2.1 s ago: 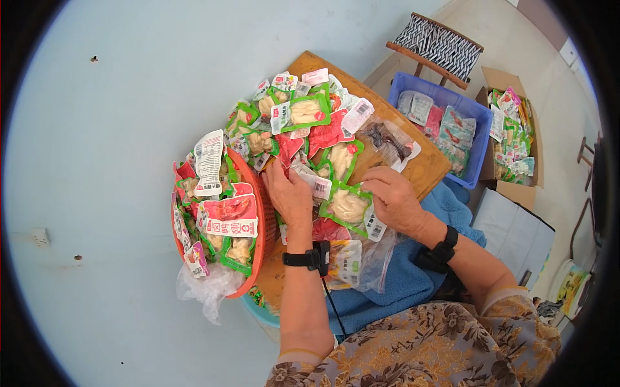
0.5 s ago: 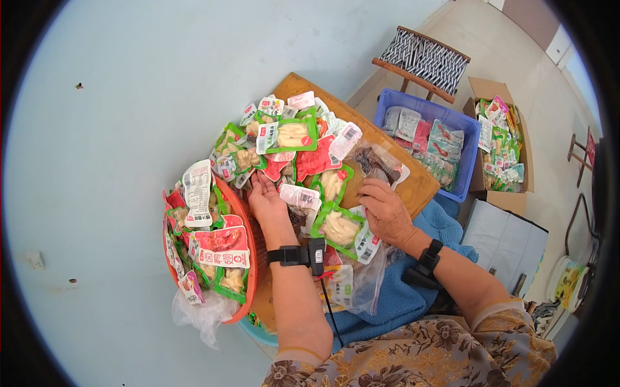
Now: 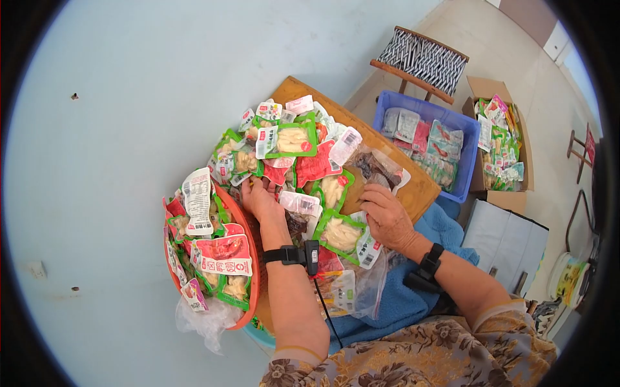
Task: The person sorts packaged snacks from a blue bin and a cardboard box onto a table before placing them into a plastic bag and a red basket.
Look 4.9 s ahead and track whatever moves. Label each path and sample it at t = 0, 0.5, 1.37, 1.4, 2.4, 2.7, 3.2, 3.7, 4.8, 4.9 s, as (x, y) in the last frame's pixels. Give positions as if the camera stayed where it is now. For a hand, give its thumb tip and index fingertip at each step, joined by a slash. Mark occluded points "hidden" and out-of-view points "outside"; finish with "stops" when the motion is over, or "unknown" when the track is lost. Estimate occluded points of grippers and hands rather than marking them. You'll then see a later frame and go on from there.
yellow-edged snack packet: hidden (258, 185) (258, 186) (258, 186) (400, 316) (416, 318) (429, 291) (403, 306) (346, 308) (341, 307)
clear zip bag with yellow packets: (353, 288) (353, 288) (353, 288) (353, 288) (353, 288) (353, 288) (338, 291) stops
left hand: (255, 176)/(249, 169) (260, 188)/(254, 179) (249, 191)/(240, 185) (251, 191)/(241, 185) (389, 327)/(405, 321) (395, 336)/(395, 331) (384, 306)/(365, 304) (367, 323)/(366, 324) (365, 336)/(363, 336) (365, 336)/(362, 337)
right hand: (370, 213)/(364, 207) (370, 214)/(366, 208) (370, 214)/(366, 208) (370, 215)/(365, 209) (391, 338)/(386, 325) (432, 305)/(422, 298) (448, 292)/(441, 279) (422, 311)/(413, 295) (369, 320)/(353, 302) (360, 317)/(344, 300)

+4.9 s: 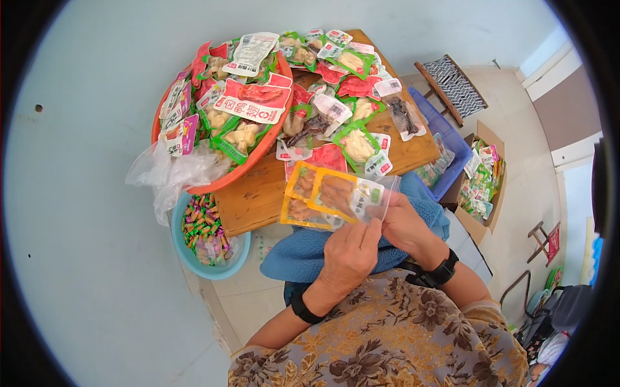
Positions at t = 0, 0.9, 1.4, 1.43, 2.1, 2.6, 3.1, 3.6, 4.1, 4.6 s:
yellow-edged snack packet: (349, 196) (314, 171) (315, 171) (315, 171) (315, 171) (315, 171) (315, 171) (315, 171) (315, 171) hidden
clear zip bag with yellow packets: (337, 197) (334, 192) (336, 190) (342, 184) stops
red basket of snacks: (223, 113) (223, 113) (223, 113) (223, 113) (216, 120) (205, 129) (197, 134) (203, 130) (214, 120) (214, 120)
clear packet of dark meat: (405, 117) (405, 117) (405, 117) (405, 117) (405, 117) (405, 117) (405, 117) (392, 108) (385, 108) (386, 109)
left hand: (372, 227)/(377, 221) (377, 226)/(377, 216) (313, 164)/(313, 160) (299, 157)/(303, 156) (205, 170)/(214, 165) (178, 187)/(172, 181) (167, 184)/(169, 178) (177, 179)/(182, 178) (255, 158)/(271, 159) (302, 50)/(295, 70)
right hand: (368, 210)/(355, 189) (334, 174)/(328, 165) (397, 184)/(387, 181) (402, 180)/(391, 178) (379, 127)/(375, 125) (394, 113)/(388, 112) (424, 95)/(423, 91) (397, 112)/(403, 93) stops

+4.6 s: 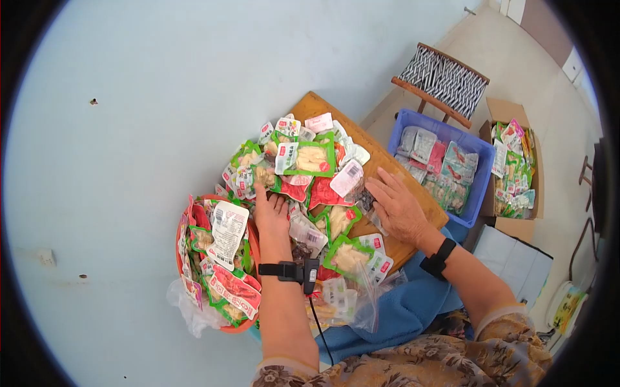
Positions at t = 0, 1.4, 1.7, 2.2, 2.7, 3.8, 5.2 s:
green packet of pale strips: (308, 158) (308, 158) (308, 158) (311, 157) hidden (295, 187) (295, 187)
red snack packet: (328, 192) (327, 236) stops
green packet of beige chunks: (261, 177) (282, 223) (271, 219) (271, 219) (271, 219) hidden hidden
left hand: (254, 180)/(266, 189) (289, 228)/(275, 222) (317, 219)/(284, 202) (356, 161)/(357, 141) (297, 170)/(292, 152) (298, 243)/(290, 221) (350, 337)/(343, 320)
right hand: (378, 206)/(371, 185) (374, 210)/(362, 194) (375, 209)/(364, 192) (383, 197)/(379, 177) (382, 198)/(380, 180) (380, 198)/(379, 188) (360, 300)/(373, 289)

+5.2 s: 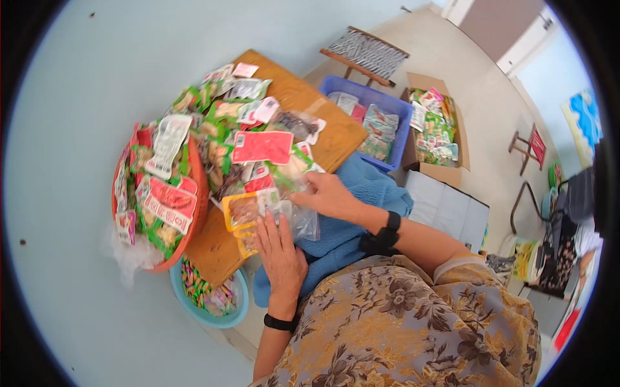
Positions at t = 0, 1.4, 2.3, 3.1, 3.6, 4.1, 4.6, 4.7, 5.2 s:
white and magenta snack packet: (169, 144) (169, 144) (169, 144) (169, 144) (176, 131) (133, 183) (138, 193) (146, 196) (146, 196)
left hand: (293, 248)/(282, 216) (297, 222)/(295, 219) (299, 237)/(296, 239) (174, 205)/(153, 196) (179, 157)/(166, 134) (129, 187)/(124, 178) (127, 201)/(124, 193) (123, 207)/(114, 203) (143, 254)/(130, 246)
right hand: (296, 191)/(307, 186) (309, 196)/(312, 196) (306, 177)/(305, 174) (313, 185)/(311, 182) stops

